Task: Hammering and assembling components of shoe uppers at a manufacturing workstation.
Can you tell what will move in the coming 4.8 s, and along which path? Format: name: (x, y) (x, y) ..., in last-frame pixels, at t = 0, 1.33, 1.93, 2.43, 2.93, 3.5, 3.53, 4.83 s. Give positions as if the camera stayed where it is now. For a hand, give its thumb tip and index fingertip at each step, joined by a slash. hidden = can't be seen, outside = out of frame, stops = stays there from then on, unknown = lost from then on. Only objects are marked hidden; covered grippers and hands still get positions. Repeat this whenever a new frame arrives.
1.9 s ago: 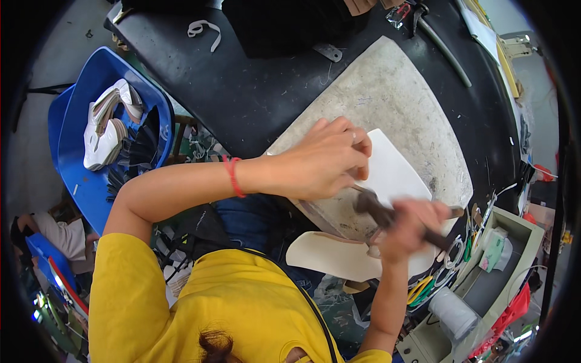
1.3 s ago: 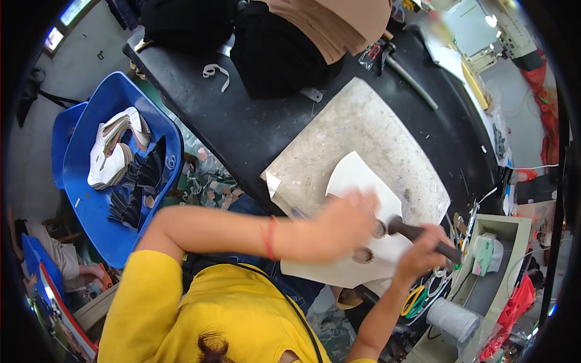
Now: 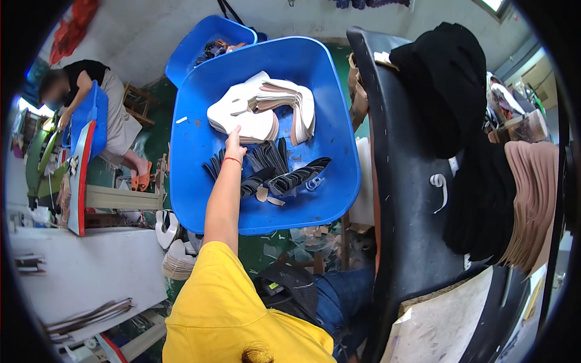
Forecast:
thick stack of white and tan shoe uppers: (250, 107) (455, 350) (441, 351) outside (439, 347) (438, 358) (438, 360) outside
left hand: (241, 124)/(239, 130) (441, 323)/(456, 297) (463, 346)/(458, 318) outside/(452, 340) (456, 346)/(461, 326) (453, 349)/(464, 317) (453, 349)/(465, 317) (434, 345)/(443, 331)
right hand: (433, 356)/(425, 360) outside outside outside outside outside outside outside

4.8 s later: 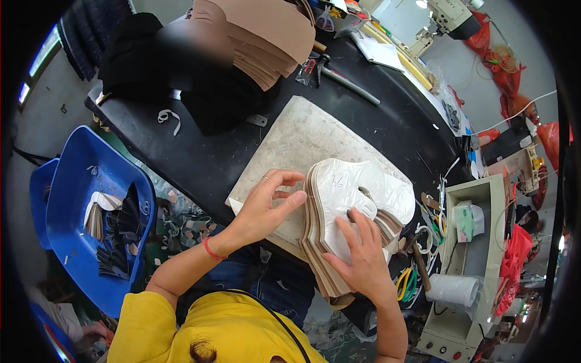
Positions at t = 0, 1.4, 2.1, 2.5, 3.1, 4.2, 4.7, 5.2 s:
thick stack of white and tan shoe uppers: (356, 204) (379, 229) stops
thin batch of white shoe uppers: hidden (364, 207) (358, 227) (327, 211) (335, 218) (330, 219) (337, 217) (339, 216)
clear plastic film: hidden (376, 206) (412, 303) hidden hidden hidden hidden hidden
left hand: (303, 194)/(302, 178) (353, 196)/(358, 179) (339, 168)/(342, 167) (307, 178)/(306, 172) (321, 175)/(325, 172) (311, 171)/(314, 169) (315, 173)/(317, 169) (314, 175)/(319, 170)
right hand: (332, 255)/(342, 221) (359, 225)/(365, 220) (425, 322)/(423, 325) (410, 268)/(418, 262) (367, 226)/(365, 214) (374, 267)/(376, 264) (362, 260)/(362, 253) (360, 232)/(364, 224)

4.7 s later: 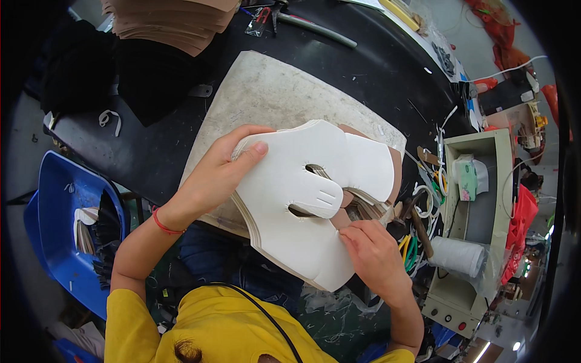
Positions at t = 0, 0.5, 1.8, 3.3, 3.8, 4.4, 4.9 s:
thin batch of white shoe uppers: (310, 191) (314, 190) (381, 59) (356, 65) stops
thin batch of white shoe uppers: hidden hidden hidden (340, 167) (337, 172) (411, 258) (420, 196)
clear plastic film: hidden hidden hidden hidden (342, 178) (391, 331) hidden
left hand: (265, 146)/(273, 137) (266, 148)/(275, 139) (367, 29)/(346, 11) (293, 170)/(321, 166) (302, 193)/(315, 179) (460, 253)/(457, 211) (364, 133)/(364, 111)
right hand: (347, 242)/(346, 234) (338, 212)/(341, 204) (319, 248)/(336, 223) (290, 219)/(290, 210) (332, 196)/(342, 190) (413, 335)/(419, 339) (312, 255)/(330, 235)

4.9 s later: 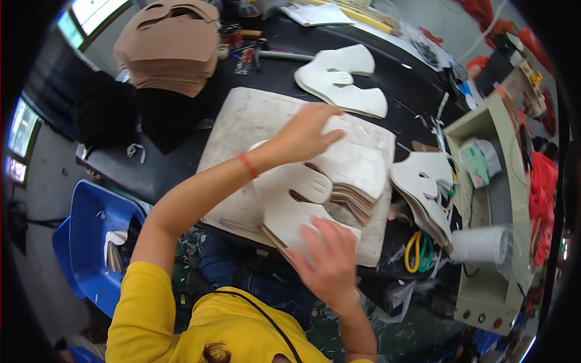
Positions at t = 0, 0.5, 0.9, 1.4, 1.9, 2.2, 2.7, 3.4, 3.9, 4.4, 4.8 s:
thin batch of white shoe uppers: hidden (313, 181) (319, 180) (328, 183) (330, 185) (341, 186) (288, 196) (301, 201) (298, 198) (391, 118) (349, 78)
clear plastic film: hidden hidden hidden hidden (297, 187) (298, 203) (445, 289) hidden hidden hidden hidden
left hand: (339, 133)/(337, 114) (226, 158)/(256, 154) (253, 160)/(285, 152) (274, 184)/(283, 162) (282, 207)/(278, 157) (282, 192)/(277, 157) (246, 169)/(247, 155) (264, 180)/(260, 164) (255, 176)/(252, 160) (360, 64)/(357, 49) (313, 110)/(312, 91)
right hand: (302, 250)/(314, 227) (281, 244)/(280, 218) (264, 201)/(261, 190) (271, 203)/(273, 193) (290, 206)/(294, 201) (312, 209)/(319, 204) (465, 311)/(465, 306) (292, 233)/(292, 219) (353, 237)/(355, 228) (404, 273)/(412, 263) (281, 246)/(284, 222)

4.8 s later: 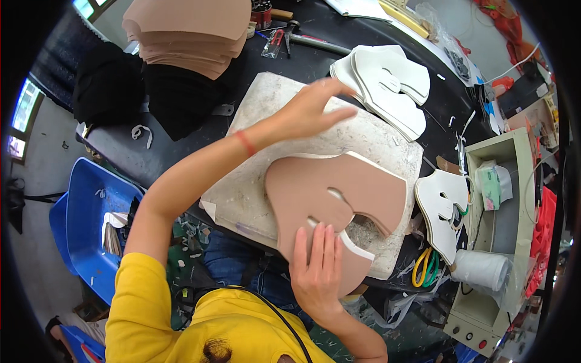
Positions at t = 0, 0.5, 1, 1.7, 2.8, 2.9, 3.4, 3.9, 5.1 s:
thin batch of white shoe uppers: hidden (435, 193) (360, 186) (358, 201) (451, 202) stops
thin batch of white shoe uppers: hidden hidden hidden hidden hidden hidden (320, 208) (341, 200) (317, 205)
left hand: (352, 114)/(351, 92) (381, 221)/(409, 180) (293, 170)/(331, 168) (303, 211)/(318, 193) (286, 135)/(291, 120) (265, 161)/(272, 148) (285, 158)/(314, 156) (320, 191)/(327, 171) (288, 171)/(290, 161)
right hand: (299, 253)/(307, 230) (514, 227)/(537, 199) (296, 225)/(296, 215) (381, 224)/(386, 226) (301, 257)/(317, 232) (301, 260)/(320, 233) (298, 256)/(298, 236) (305, 215)/(310, 208) (420, 286)/(430, 279)

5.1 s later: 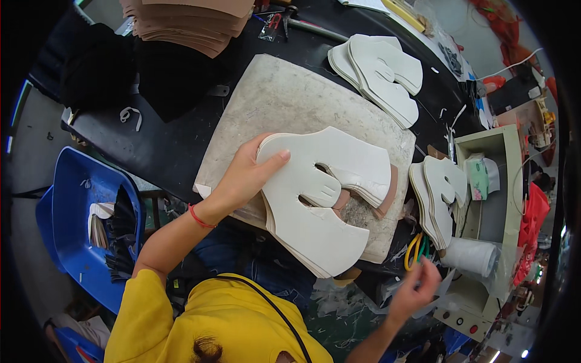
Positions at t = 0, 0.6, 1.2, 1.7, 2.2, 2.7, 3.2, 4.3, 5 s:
thin batch of white shoe uppers: (318, 188) (322, 195) (322, 199) (319, 202) (326, 192) (330, 201) (319, 202) (308, 199) (448, 191)
left hand: (290, 153)/(290, 143) (284, 158)/(285, 146) (288, 159)/(289, 147) (285, 157)/(287, 147) (291, 159)/(292, 149) (291, 159)/(292, 147) (289, 159)/(288, 148) (289, 160)/(288, 146) (305, 134)/(312, 106)
right hand: (415, 271)/(424, 265) (353, 211)/(354, 215) (342, 180)/(345, 170) (416, 248)/(419, 246) (313, 206)/(316, 197) (393, 261)/(397, 256) (358, 199)/(364, 195) (404, 238)/(409, 238) (354, 219)/(364, 210)

